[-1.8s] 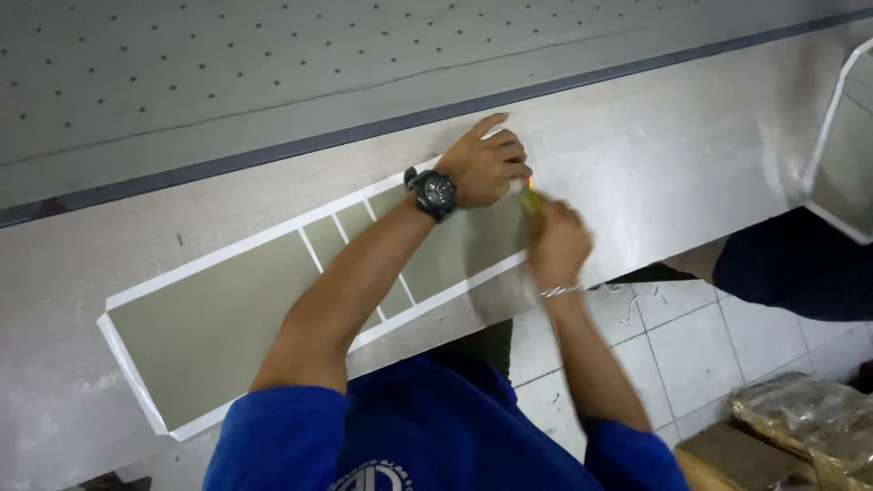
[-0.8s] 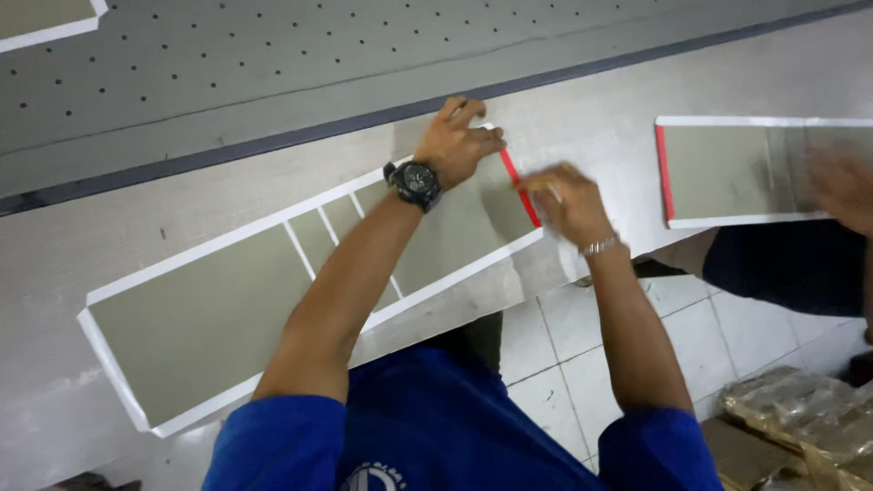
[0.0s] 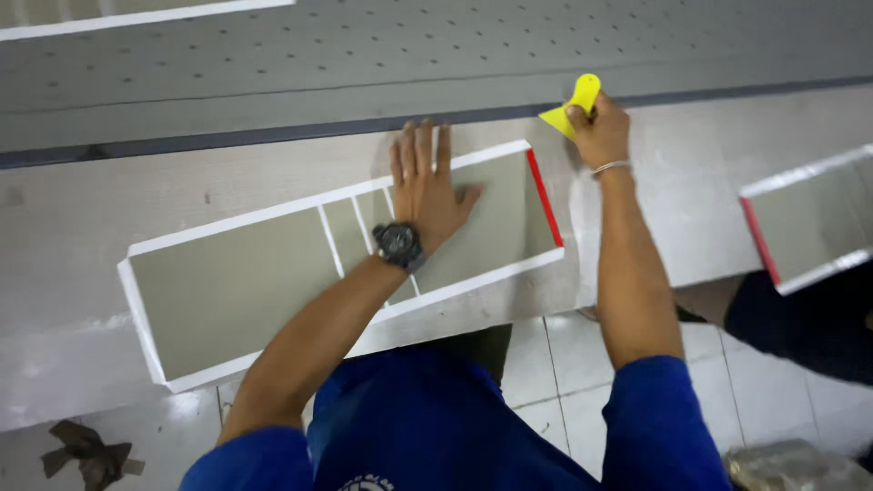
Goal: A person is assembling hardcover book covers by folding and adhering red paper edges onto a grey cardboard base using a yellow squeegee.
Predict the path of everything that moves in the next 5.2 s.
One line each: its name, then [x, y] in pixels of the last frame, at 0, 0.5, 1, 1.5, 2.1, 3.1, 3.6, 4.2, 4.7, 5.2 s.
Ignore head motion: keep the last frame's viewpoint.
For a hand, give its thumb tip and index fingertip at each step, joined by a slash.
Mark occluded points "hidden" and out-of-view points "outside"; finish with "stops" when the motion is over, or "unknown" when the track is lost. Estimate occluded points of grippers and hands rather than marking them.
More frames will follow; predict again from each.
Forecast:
yellow plastic squeegee: [574, 108] [521, 175] [528, 148] [554, 214] [546, 172] [522, 179] [438, 197] [488, 209] [399, 193] [320, 201]
grey cardboard book cover with red paper: [348, 259] [354, 255] [353, 254] [351, 255] [471, 228] [462, 235] [461, 234] [462, 231] [467, 233] [458, 235]
left hand: [482, 186]/[444, 126] [485, 219]/[459, 178] [457, 247]/[449, 192] [373, 245]/[345, 189] [492, 217]/[473, 172] [456, 216]/[457, 187] [408, 224]/[386, 178] [360, 213]/[365, 189] [358, 210]/[366, 187] [286, 197]/[293, 173]
right hand: [570, 108]/[575, 103] [533, 184]/[520, 175] [523, 165]/[521, 156] [553, 212]/[555, 205] [553, 175]/[541, 168] [523, 191]/[522, 192] [441, 202]/[432, 196] [489, 215]/[484, 211] [402, 202]/[395, 191] [325, 209]/[311, 203]

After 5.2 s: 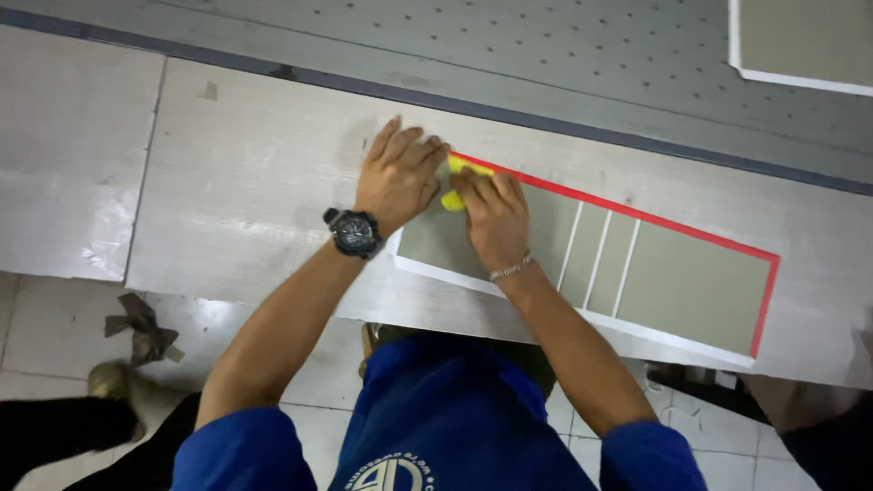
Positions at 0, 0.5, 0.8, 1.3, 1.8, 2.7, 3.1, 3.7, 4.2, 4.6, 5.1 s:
yellow plastic squeegee: [461, 180] [509, 164] [771, 269] [841, 347] [846, 351] [768, 277] [688, 300] [742, 306] [671, 241] [724, 205] [729, 318]
grey cardboard book cover with red paper: [587, 255] [592, 264] [588, 260] [576, 281] [521, 179] [510, 271] [509, 267] [495, 263] [493, 263] [503, 262] [509, 257]
left hand: [433, 167]/[448, 147] [425, 180]/[451, 163] [486, 183]/[460, 162] [624, 279]/[600, 239] [502, 229]/[494, 254] [546, 274]/[544, 260] [661, 313]/[676, 239] [660, 237]/[659, 222] [662, 226]/[701, 215] [664, 178]/[706, 165] [661, 174]/[700, 154]
right hand: [463, 189]/[452, 179] [506, 172]/[518, 165] [769, 274]/[780, 283] [848, 340]/[850, 340] [850, 349]/[853, 341] [764, 274]/[773, 275] [688, 302]/[694, 298] [728, 300]/[728, 309] [673, 259]/[666, 242] [722, 207]/[715, 192] [723, 317]/[720, 305]

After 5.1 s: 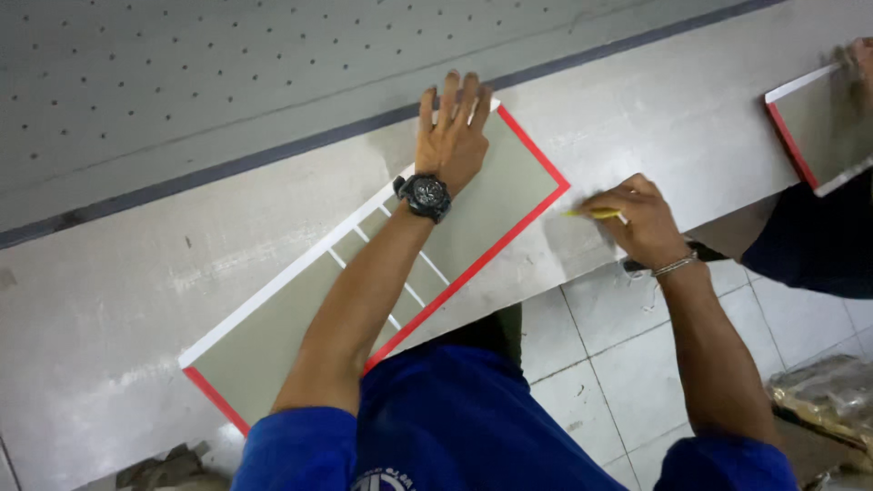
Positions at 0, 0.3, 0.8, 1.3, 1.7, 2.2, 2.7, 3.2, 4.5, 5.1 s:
yellow plastic squeegee: [596, 213] [604, 125] [516, 148] [568, 111] [438, 196] [533, 140] [507, 171] [609, 121] [371, 231] [440, 165]
grey cardboard book cover with red paper: [383, 267] [372, 299] [368, 265] [365, 265] [363, 267] [398, 249] [435, 229] stops
left hand: [467, 123]/[484, 89] [469, 202]/[418, 150] [483, 210]/[444, 171] [464, 247]/[441, 188] [444, 239]/[430, 201] [422, 241]/[386, 190] [447, 222]/[426, 182] [433, 227]/[421, 195] [358, 251]/[339, 213] [354, 246]/[342, 217]
right hand: [593, 214]/[582, 206] [595, 133]/[607, 124] [533, 154]/[512, 143] [568, 114]/[578, 118] [451, 210]/[431, 202] [524, 144]/[525, 129] [516, 174]/[502, 171] [607, 127]/[612, 126] [379, 236]/[363, 234] [439, 178]/[438, 172]

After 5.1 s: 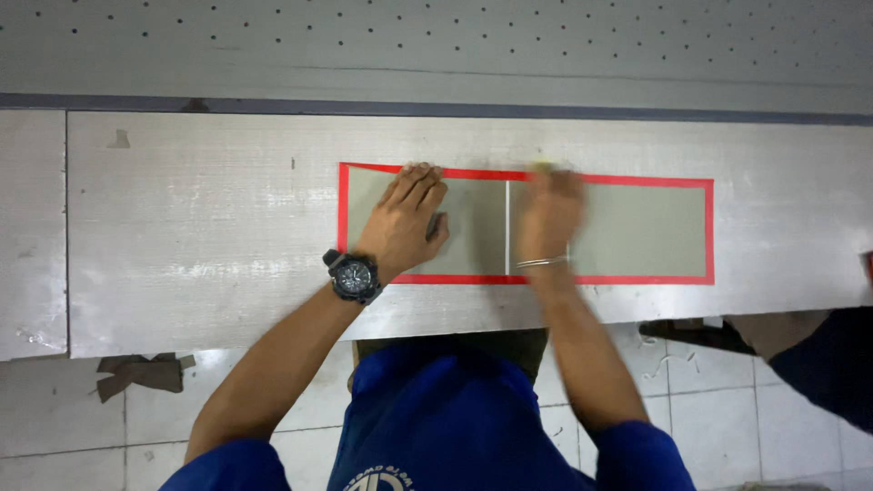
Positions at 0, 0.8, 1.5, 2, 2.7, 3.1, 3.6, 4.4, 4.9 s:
yellow plastic squeegee: [543, 169] [385, 211] [444, 155] [802, 244] [363, 292] [704, 255] outside [656, 142] [696, 214]
grey cardboard book cover with red paper: [527, 226] [516, 231] [560, 231] [550, 234] [549, 233] [598, 237] [808, 60] outside outside
grey cardboard book cover with red paper: hidden hidden outside outside outside outside outside [312, 22] [394, 251]
left hand: [444, 217]/[444, 186] [357, 183]/[366, 174] [351, 187]/[356, 172] [375, 185]/[372, 169] [380, 185]/[369, 164] [394, 184]/[361, 177] outside/[248, 1] [306, 54]/[286, 30] [355, 294]/[356, 255]
right hand: [536, 181]/[538, 175] [392, 217]/[379, 211] [447, 168]/[450, 149] [807, 243]/[799, 238] [373, 292]/[370, 280] [674, 257]/[714, 243] outside [653, 147]/[655, 128] [684, 207]/[685, 202]

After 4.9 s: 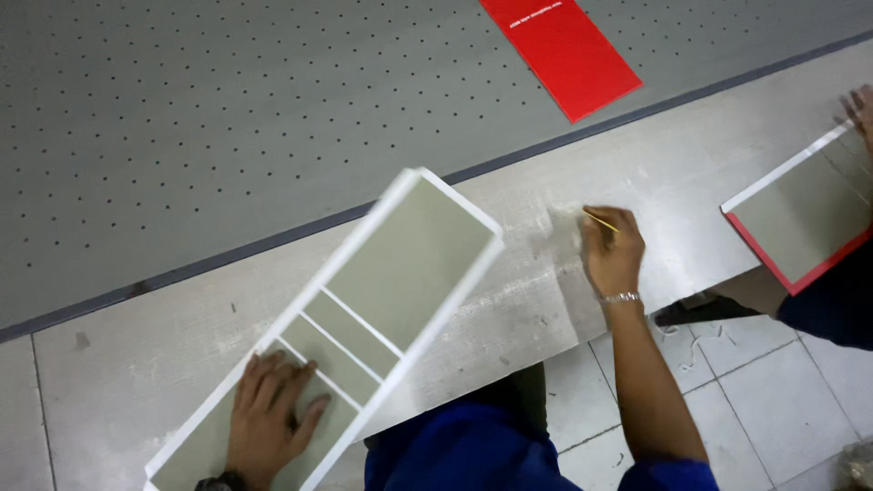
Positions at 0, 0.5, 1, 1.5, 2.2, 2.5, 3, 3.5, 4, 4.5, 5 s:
yellow plastic squeegee: [600, 221] [624, 274] [521, 175] [546, 216] [536, 238] [519, 198] [633, 263] [488, 215] [573, 195] [558, 197] [563, 263]
grey cardboard book cover with red paper: [325, 357] [378, 350] [334, 352] [326, 347] [333, 329] [338, 331] [337, 350] [330, 375] [363, 315] [369, 312] [358, 315]
left hand: [326, 399]/[315, 363] [460, 262]/[464, 231] [485, 272]/[494, 247] [489, 262]/[492, 242] [498, 213]/[503, 217] [492, 202]/[501, 196] [509, 236]/[516, 235] [471, 298]/[427, 255] [503, 270]/[469, 221] [502, 268]/[473, 239] [491, 277]/[474, 244]
right hand: [587, 218]/[587, 214] [610, 270]/[612, 266] [514, 181]/[514, 174] [528, 231]/[533, 224] [533, 240]/[528, 232] [511, 208]/[510, 202] [622, 268]/[621, 265] [492, 231]/[495, 224] [569, 199]/[570, 194] [552, 200]/[554, 195] [568, 271]/[554, 261]

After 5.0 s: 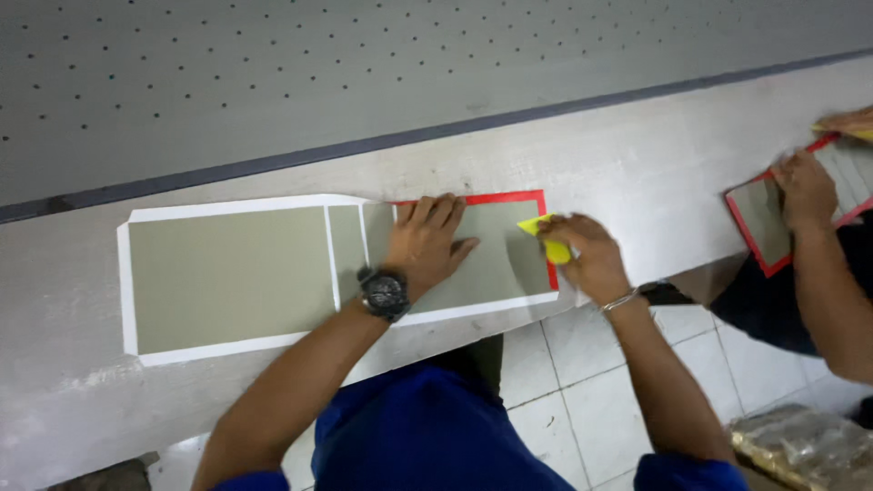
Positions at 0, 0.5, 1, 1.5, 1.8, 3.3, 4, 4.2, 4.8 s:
yellow plastic squeegee: [547, 237] [451, 226] [559, 181] [625, 311] [660, 445] [746, 317] [602, 134] [574, 144] [607, 158]
grey cardboard book cover with red paper: [346, 267] [329, 279] [374, 261] [414, 375] [452, 393] [452, 393] [417, 247] [434, 241] [425, 232]
grey cardboard book cover with red paper: hidden hidden hidden hidden outside [96, 195] [35, 316] stops
left hand: [475, 243]/[461, 206] [439, 276]/[440, 218] [448, 239]/[427, 186] [442, 89]/[419, 40] [439, 29]/outside [104, 193]/[45, 197] [500, 221]/[476, 153] [504, 221]/[482, 169] [475, 238]/[474, 187]
right hand: [551, 245]/[540, 233] [468, 238]/[447, 223] [556, 179]/[558, 170] [622, 310]/[624, 301] [668, 419]/[669, 414] [740, 294]/[749, 300] [589, 140]/[593, 126] [565, 159]/[562, 151] [599, 165]/[587, 157]

